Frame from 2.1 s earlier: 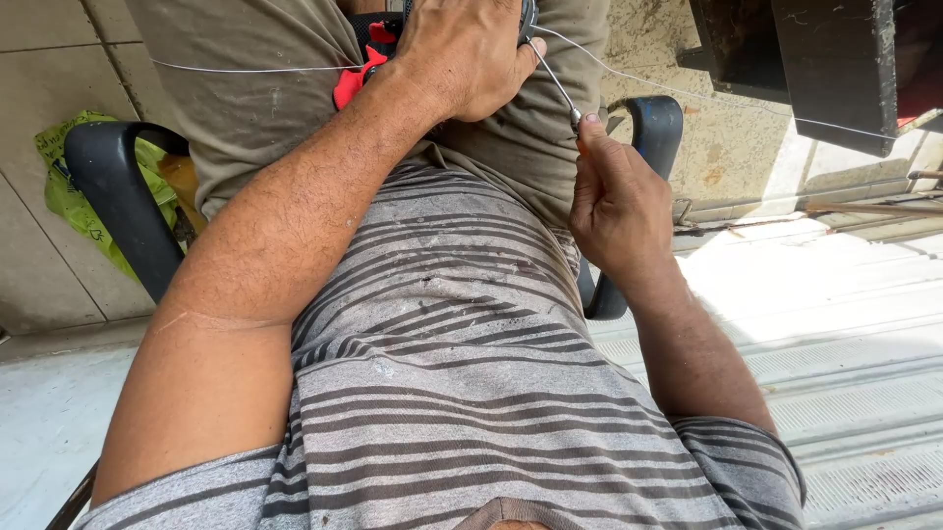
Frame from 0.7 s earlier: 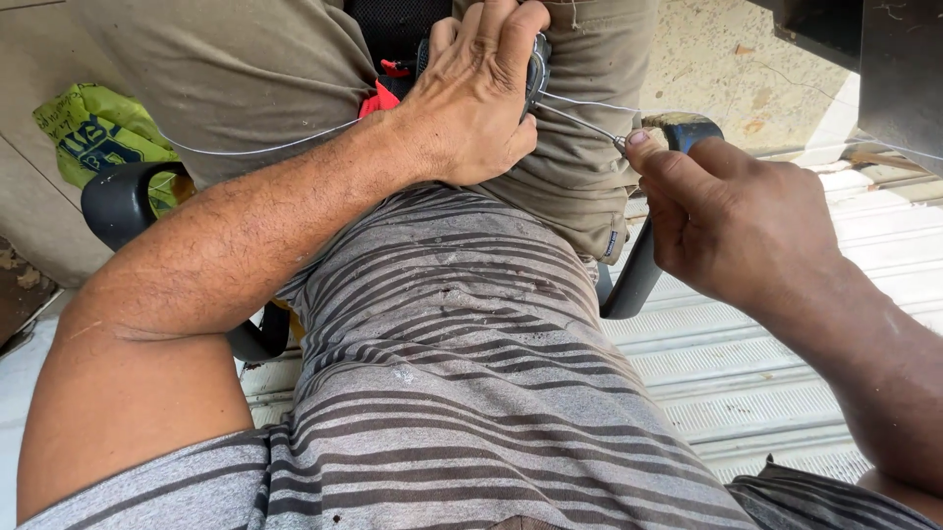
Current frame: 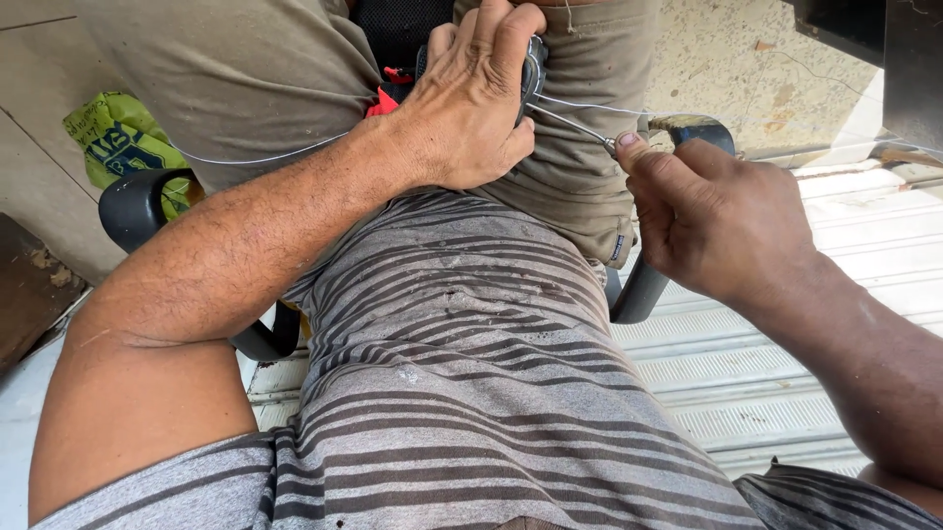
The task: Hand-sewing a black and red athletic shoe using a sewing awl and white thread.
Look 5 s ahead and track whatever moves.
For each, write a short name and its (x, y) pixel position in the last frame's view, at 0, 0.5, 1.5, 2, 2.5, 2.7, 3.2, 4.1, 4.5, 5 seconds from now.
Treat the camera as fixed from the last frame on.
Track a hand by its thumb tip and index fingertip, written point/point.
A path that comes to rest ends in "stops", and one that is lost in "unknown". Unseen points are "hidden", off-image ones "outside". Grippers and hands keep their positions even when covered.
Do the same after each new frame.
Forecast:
black and red athletic shoe: (464, 79) (495, 118) (471, 120) (469, 122) (466, 120) (466, 118) (467, 119) (505, 146) (504, 152) (490, 140)
orange-handled sewing awl: (619, 147) (638, 196) (621, 158) (617, 154) (613, 154) (609, 155) (606, 147) (662, 190) (659, 200) (645, 199)
white thread: (582, 105) (582, 105) (582, 105) (582, 105) (582, 105) (582, 105) (582, 105) (631, 157) (630, 166) (616, 157)
left hand: (519, 124)/(541, 34) (545, 159)/(585, 54) (525, 113)/(546, 40) (525, 108)/(544, 40) (523, 107)/(539, 39) (522, 102)/(539, 37) (529, 106)/(541, 37) (420, 124)/(486, 119) (434, 68)/(517, 97) (439, 58)/(450, 102)
right hand: (639, 177)/(621, 142) (676, 238)/(650, 183) (649, 190)/(636, 156) (641, 189)/(628, 154) (634, 186)/(624, 147) (630, 188)/(617, 149) (632, 175)/(615, 146) (672, 209)/(670, 184) (675, 220)/(669, 200) (661, 226)/(652, 196)

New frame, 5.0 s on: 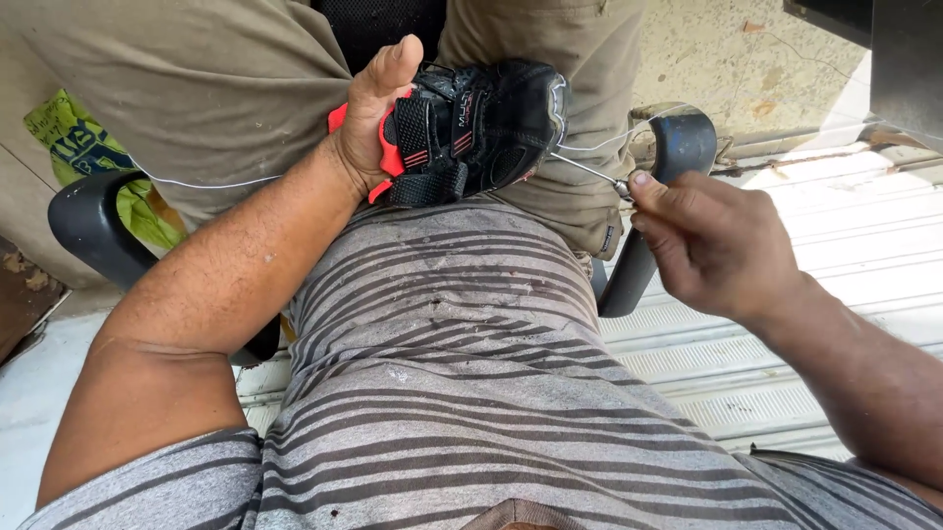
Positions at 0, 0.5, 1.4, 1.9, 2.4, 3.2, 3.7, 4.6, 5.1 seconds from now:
black and red athletic shoe: (464, 130) (468, 128) (492, 109) (446, 67) (388, 90) (398, 67) (400, 73) (420, 87) (451, 97)
orange-handled sewing awl: (626, 190) (623, 181) hidden hidden (633, 72) (622, 63) (661, 110) (604, 83) hidden
white thread: (597, 146) (596, 142) (216, 183) (186, 190) (139, 237) (350, 112) (285, 129) (163, 161) (188, 174)
left hand: (407, 41)/(420, 89) (425, 44)/(401, 95) (428, 53)/(415, 90) outside (229, 35)/(401, 81) (276, 38)/(392, 11) unknown
right hand: (644, 218)/(633, 187) (645, 205)/(633, 175) (600, 145)/(625, 158) outside/(603, 36) (351, 101)/(388, 26) (423, 20)/(469, 65) outside/(496, 38) outside/(621, 50) (571, 13)/(651, 67)

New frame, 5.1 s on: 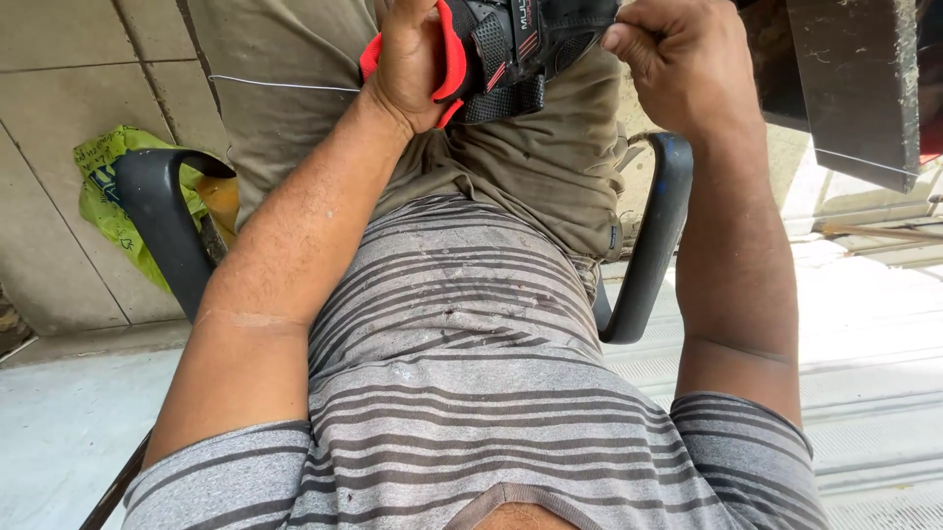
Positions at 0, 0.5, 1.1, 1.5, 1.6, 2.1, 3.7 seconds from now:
black and red athletic shoe: (508, 47) (517, 48) (511, 54) (501, 88) (502, 88) (494, 69) (511, 52)
orange-handled sewing awl: hidden hidden (736, 103) (634, 68) (638, 71) (830, 64) (546, 201)
white thread: (286, 84) (291, 80) (292, 89) (296, 95) (298, 98) (619, 24) (613, 106)
left hand: outside outside outside (418, 33)/outside (418, 34)/outside (414, 30)/outside (557, 76)/outside
right hand: (592, 20)/(654, 62) (615, 33)/(623, 64) (619, 5)/(636, 19) (568, 81)/(608, 69) (559, 77)/(615, 75) (644, 42)/(735, 49) (646, 267)/(649, 232)

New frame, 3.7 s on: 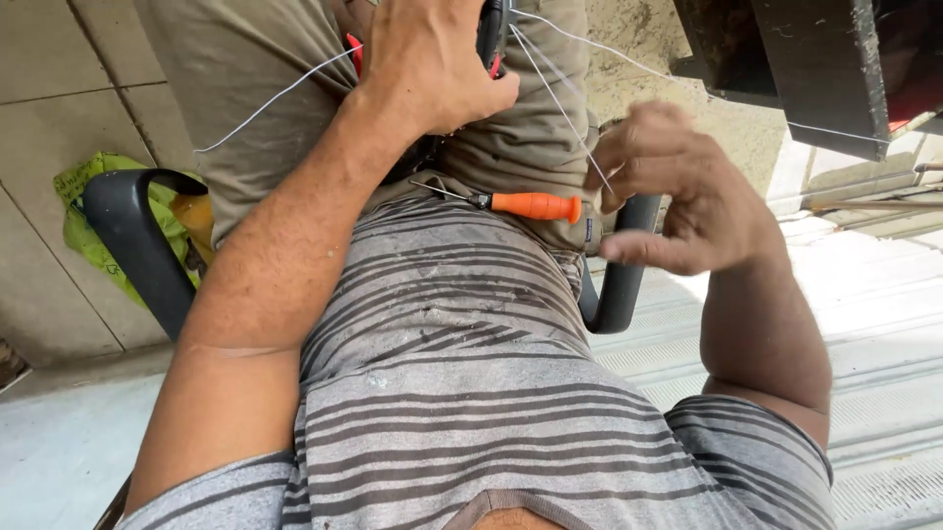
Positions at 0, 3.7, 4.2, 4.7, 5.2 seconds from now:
black and red athletic shoe: (464, 59) (421, 66) (452, 99) (445, 94) (444, 96)
orange-handled sewing awl: (504, 202) (496, 201) (623, 184) (599, 162) (593, 161)
white thread: (560, 103) (557, 77) stops
left hand: (511, 79)/(481, 2) (546, 46)/outside (528, 130)/(505, 20) (512, 90)/(512, 30) (514, 93)/(511, 30)
right hand: (606, 258)/(608, 224) (516, 220)/(525, 195) (617, 226)/(632, 181) (609, 196)/(617, 160) (601, 192)/(607, 157)

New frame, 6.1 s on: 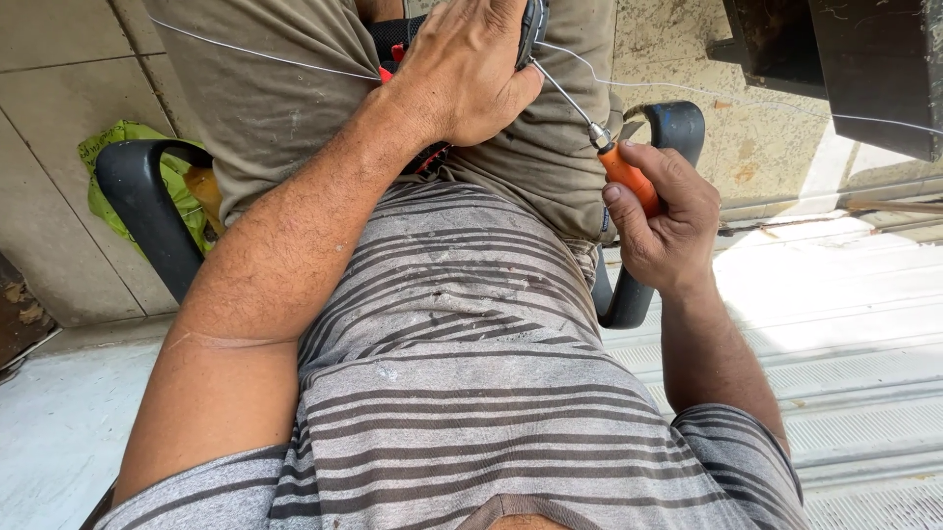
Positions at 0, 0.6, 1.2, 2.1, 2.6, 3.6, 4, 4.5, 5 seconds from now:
black and red athletic shoe: (454, 77) (457, 76) (455, 85) (457, 82) (458, 83) (457, 86) (454, 84) (484, 94) (497, 94)
orange-handled sewing awl: (607, 147) (633, 129) (634, 112) (623, 109) (619, 111) (607, 112) (601, 107) (646, 134) (651, 147)
white thread: (578, 56) (578, 56) (578, 56) (578, 56) (578, 56) (578, 56) (578, 56) (598, 89) (605, 94)
left hand: (527, 67)/(526, 10) (542, 102)/(538, 13) (517, 77)/outside (517, 97)/outside (514, 95)/outside (512, 86)/outside (510, 79)/outside (392, 106)/(412, 76) (413, 53)/(458, 70)
right hand: (612, 184)/(623, 148) (647, 164)/(648, 130) (664, 144)/(653, 108) (647, 138)/(634, 99) (639, 141)/(637, 104) (627, 141)/(626, 110) (626, 136)/(622, 108) (671, 153)/(659, 119) (675, 172)/(660, 133)

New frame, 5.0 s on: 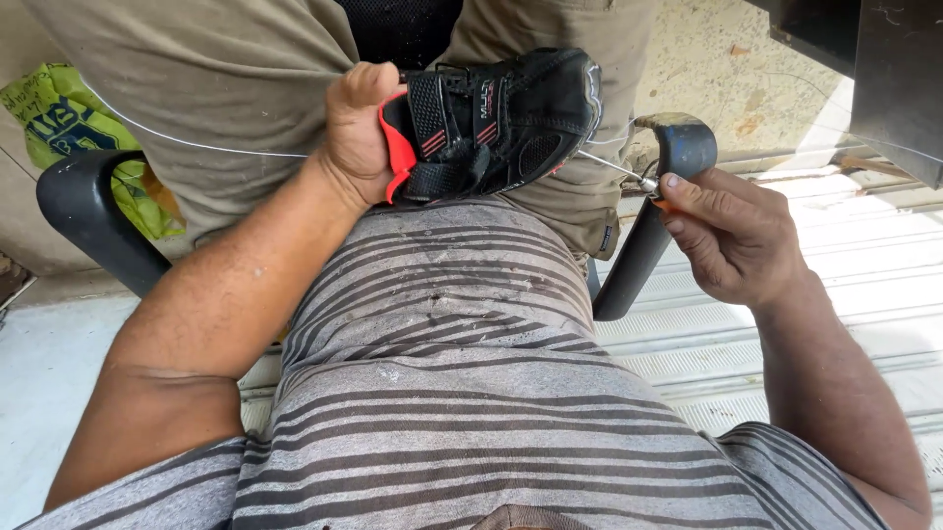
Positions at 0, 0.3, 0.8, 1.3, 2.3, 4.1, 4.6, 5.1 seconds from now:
black and red athletic shoe: (492, 127) (494, 130) (487, 123) (481, 123) (486, 92) (419, 133) (428, 139) (440, 145)
orange-handled sewing awl: (654, 191) (655, 197) (647, 181) (640, 172) (642, 93) hidden hidden hidden
white thread: (611, 141) (613, 144) (602, 132) (598, 127) (202, 154) hidden (282, 321) (209, 199)
left hand: (394, 79)/(447, 93) (424, 58)/(456, 98) (438, 44)/(466, 89) (443, 40)/(460, 82) (415, 64)/(512, 59) unknown
right hand: (675, 219)/(666, 180) (673, 225)/(666, 182) (671, 221)/(660, 177) (663, 209)/(649, 168) (577, 104)/(616, 99) (507, 80)/(551, 115) unknown

